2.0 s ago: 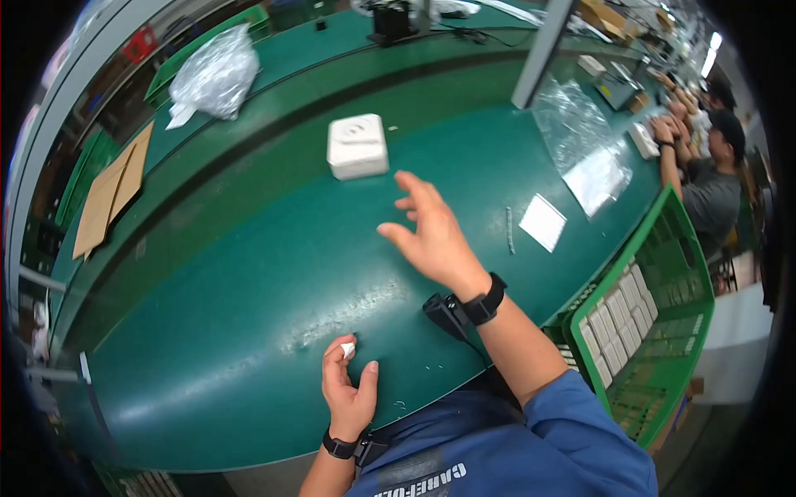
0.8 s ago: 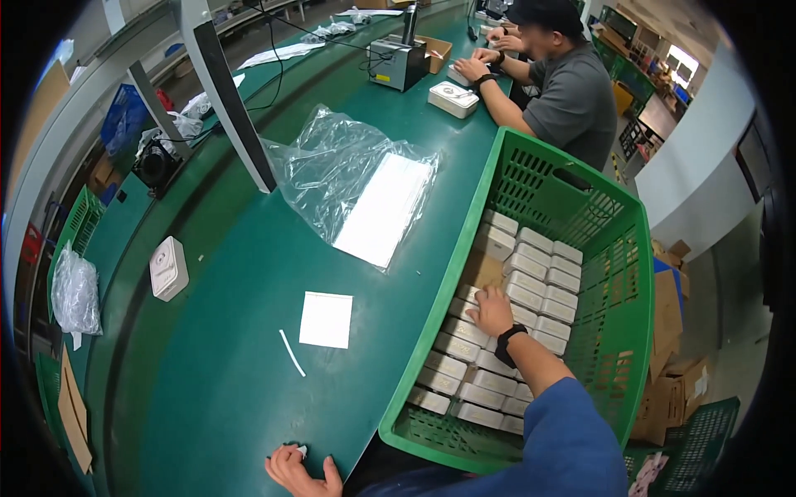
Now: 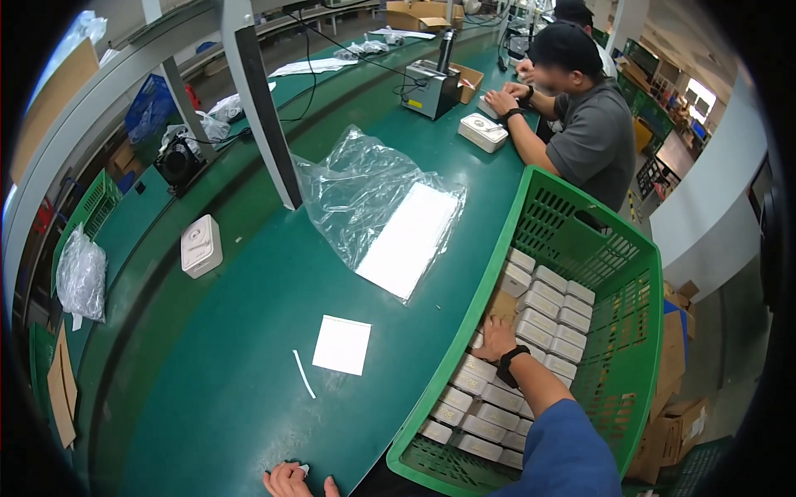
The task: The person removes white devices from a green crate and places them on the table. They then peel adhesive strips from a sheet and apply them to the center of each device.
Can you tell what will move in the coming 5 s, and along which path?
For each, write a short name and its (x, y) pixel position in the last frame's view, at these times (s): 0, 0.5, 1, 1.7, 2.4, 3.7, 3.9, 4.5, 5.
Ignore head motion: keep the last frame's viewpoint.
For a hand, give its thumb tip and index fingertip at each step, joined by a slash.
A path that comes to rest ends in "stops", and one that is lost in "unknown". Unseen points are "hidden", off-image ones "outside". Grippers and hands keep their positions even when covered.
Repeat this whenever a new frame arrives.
white turntable-style device: hidden (500, 320) (388, 451) outside (195, 474) (154, 481) stops
white turntable-style device: hidden (511, 304) (359, 405) (230, 484) (205, 422) (159, 455) stops
left hand: (328, 480)/(302, 468) (331, 477)/(303, 466) outside/(309, 441) outside/(236, 477) (185, 483)/(178, 475) (268, 482)/(254, 475) (273, 471)/(261, 467) (281, 467)/(269, 460) outside/(280, 450)
right hand: (477, 351)/(488, 317) (503, 314)/(525, 298) (410, 475)/(414, 350) (227, 486)/(222, 464) (210, 447)/(214, 402) (456, 381)/(477, 343) (460, 381)/(477, 347) (476, 360)/(491, 331) (504, 426)/(536, 306)

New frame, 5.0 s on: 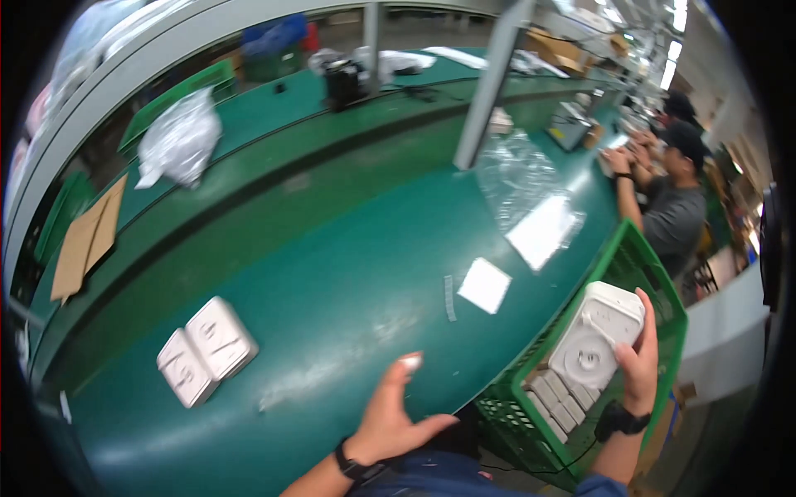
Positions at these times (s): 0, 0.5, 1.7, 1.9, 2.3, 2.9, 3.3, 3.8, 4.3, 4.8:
white turntable-style device: (590, 350) (327, 409) (132, 367) (136, 372) (152, 376) (153, 385) stops
white turntable-style device: (616, 308) (347, 395) (250, 308) stops
white turntable-style device: hidden hidden (511, 384) (511, 384) (488, 376) (493, 379) (597, 365) (352, 421) (291, 424) (177, 442)
white turntable-style device: hidden hidden (519, 373) (519, 373) (498, 364) (508, 361) (623, 319) (374, 390) (347, 310) (288, 277)
left hand: (447, 418)/(408, 359) (327, 428)/(314, 393) (141, 379)/(137, 387) (144, 386)/(123, 398) (246, 404)/(198, 389) (350, 418)/(333, 401) (483, 447)/(472, 390) (341, 426)/(345, 401) (279, 427)/(257, 410) (165, 442)/(160, 442)
right hand: (614, 348)/(630, 289) (355, 413)/(356, 351) (580, 301)/(577, 300) (535, 373)/(551, 345) (484, 397)/(503, 364) (498, 382)/(516, 355) (605, 382)/(621, 318) (387, 425)/(389, 371) (355, 338)/(360, 299) (331, 303)/(342, 263)

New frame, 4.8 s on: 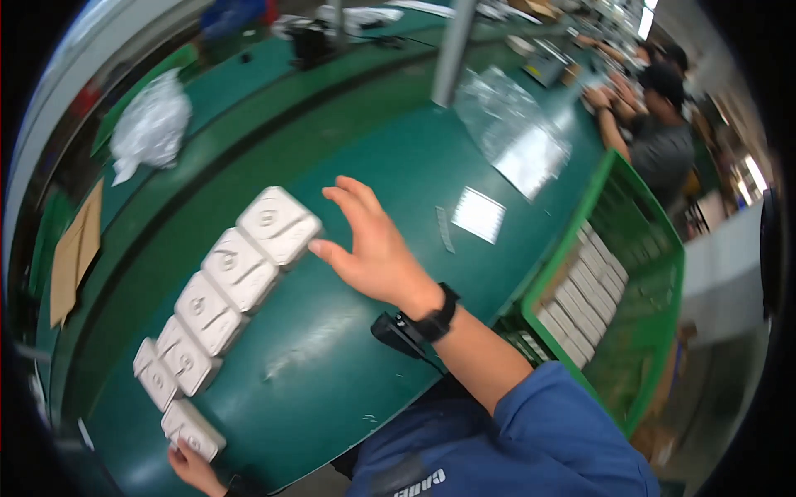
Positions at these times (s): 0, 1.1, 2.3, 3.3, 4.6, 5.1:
white turntable-style device: hidden (523, 327) (243, 398) (212, 412) (200, 420) (200, 420)
white turntable-style device: hidden hidden hidden hidden (420, 341) (314, 381)
white turntable-style device: hidden hidden hidden hidden (404, 301) (334, 373)
left hand: (179, 433)/(175, 434) (401, 376)/(392, 355) (264, 414)/(227, 409) (231, 414)/(206, 421) (462, 388)/(396, 317) (294, 400)/(306, 366)
right hand: (330, 240)/(339, 198) (524, 333)/(524, 325) (532, 343)/(529, 334) (535, 333)/(535, 324) (458, 369)/(429, 291) (328, 373)/(316, 339)

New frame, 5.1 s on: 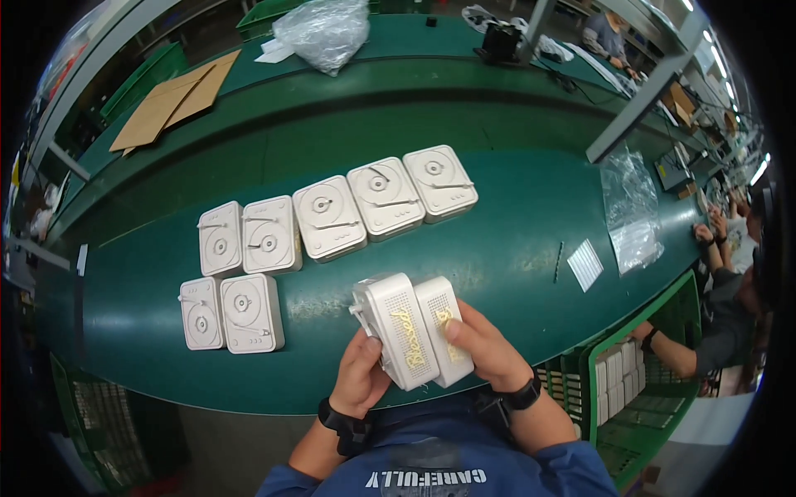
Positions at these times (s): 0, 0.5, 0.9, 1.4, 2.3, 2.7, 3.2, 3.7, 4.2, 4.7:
white turntable-style device: (396, 331) (327, 316) (295, 318) (305, 321) stops
white turntable-style device: (444, 329) (459, 278) (448, 287) (448, 287) (448, 287) (448, 287) (448, 287) (450, 296) (446, 338) (447, 340)
thin adhesive strip: (557, 261) (557, 261) (557, 261) (538, 260) (441, 330) (446, 337) (447, 348) hidden hidden hidden
left hand: (372, 339)/(392, 314) (327, 326)/(288, 304) (291, 323)/(255, 313) (414, 335)/(411, 319) (429, 339)/(428, 326) (431, 348)/(439, 336) (437, 349)/(441, 339) (409, 306)/(408, 298) (416, 334)/(415, 326) (424, 336)/(421, 326)
right hand: (438, 326)/(424, 294) (439, 301)/(479, 259) (464, 279)/(497, 249) (543, 282)/(548, 285) (454, 336)/(447, 332) (450, 334)/(440, 335) (445, 348)/(444, 353) (467, 298)/(469, 287) (454, 336)/(455, 325) (447, 336)/(451, 329)

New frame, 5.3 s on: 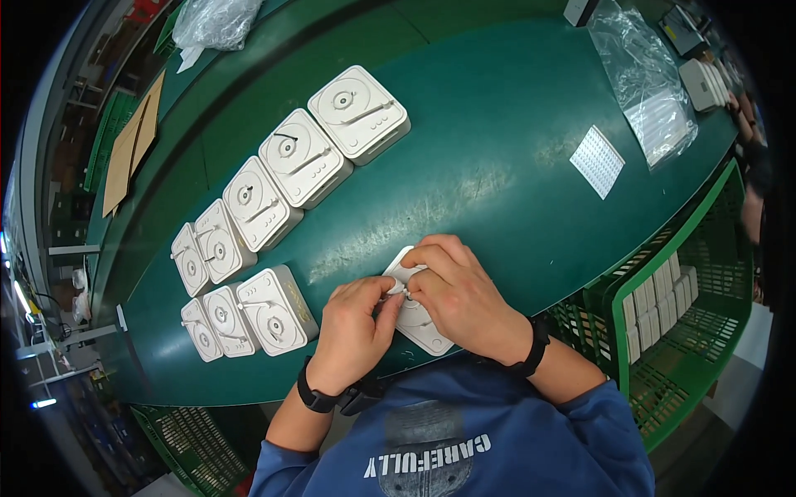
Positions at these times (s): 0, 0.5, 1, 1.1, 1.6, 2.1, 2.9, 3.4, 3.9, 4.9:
white turntable-style device: (418, 301) (420, 300) (418, 299) (418, 299) (416, 299) (416, 299) (417, 298) (414, 297) (425, 297) (523, 95)
white adhesive sheet: (597, 162) (597, 162) (597, 162) (597, 162) (597, 162) (597, 162) (597, 162) (597, 162) (597, 162) (479, 235)
left hand: (400, 298)/(392, 286) (400, 298)/(393, 286) (396, 301)/(391, 289) (396, 302)/(393, 290) (395, 299)/(391, 289) (399, 299)/(397, 287) (395, 293)/(394, 285) (395, 295)/(394, 288) (407, 330)/(393, 324) (470, 190)/(459, 155)
right hand: (415, 293)/(421, 288) (414, 292)/(420, 288) (417, 296)/(416, 285) (418, 298)/(415, 285) (418, 292)/(414, 283) (419, 293)/(418, 285) (416, 292)/(412, 284) (421, 292)/(422, 286) (503, 256)/(515, 228) (469, 295)/(466, 258)

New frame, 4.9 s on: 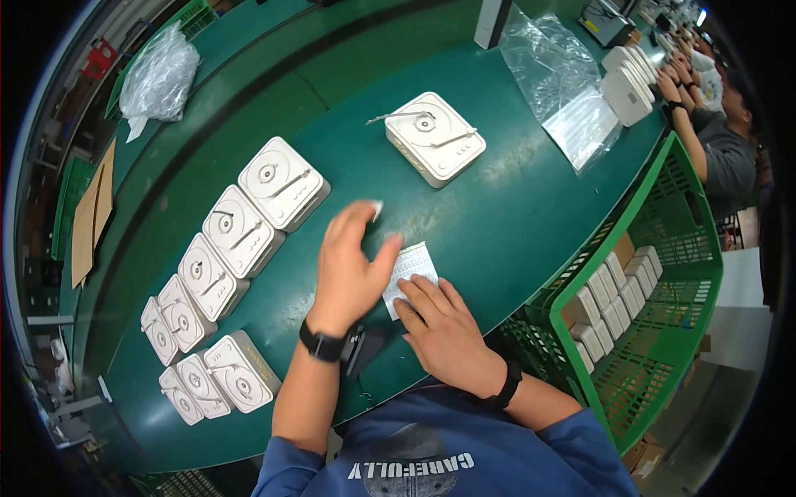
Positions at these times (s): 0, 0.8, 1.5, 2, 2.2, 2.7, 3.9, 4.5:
white adhesive sheet: (410, 278) (362, 330) (350, 381) (330, 397) (329, 377) (354, 373) (352, 340) (349, 362)
thin adhesive strip: hidden hidden hidden (385, 312) (356, 344) hidden (372, 281) (372, 281)
left hand: (391, 240)/(376, 210) (351, 325)/(334, 309) (350, 372)/(339, 360) (332, 384)/(327, 376) (324, 355)/(325, 347) (351, 349)/(345, 338) (349, 320)/(338, 306) (343, 344)/(329, 332)
right hand: (412, 335)/(401, 302) (376, 302)/(373, 291) (367, 355)/(364, 347) (391, 283)/(390, 279) (364, 310)/(361, 305) (357, 338)/(353, 335) (400, 237)/(401, 230) (368, 350)/(365, 346)

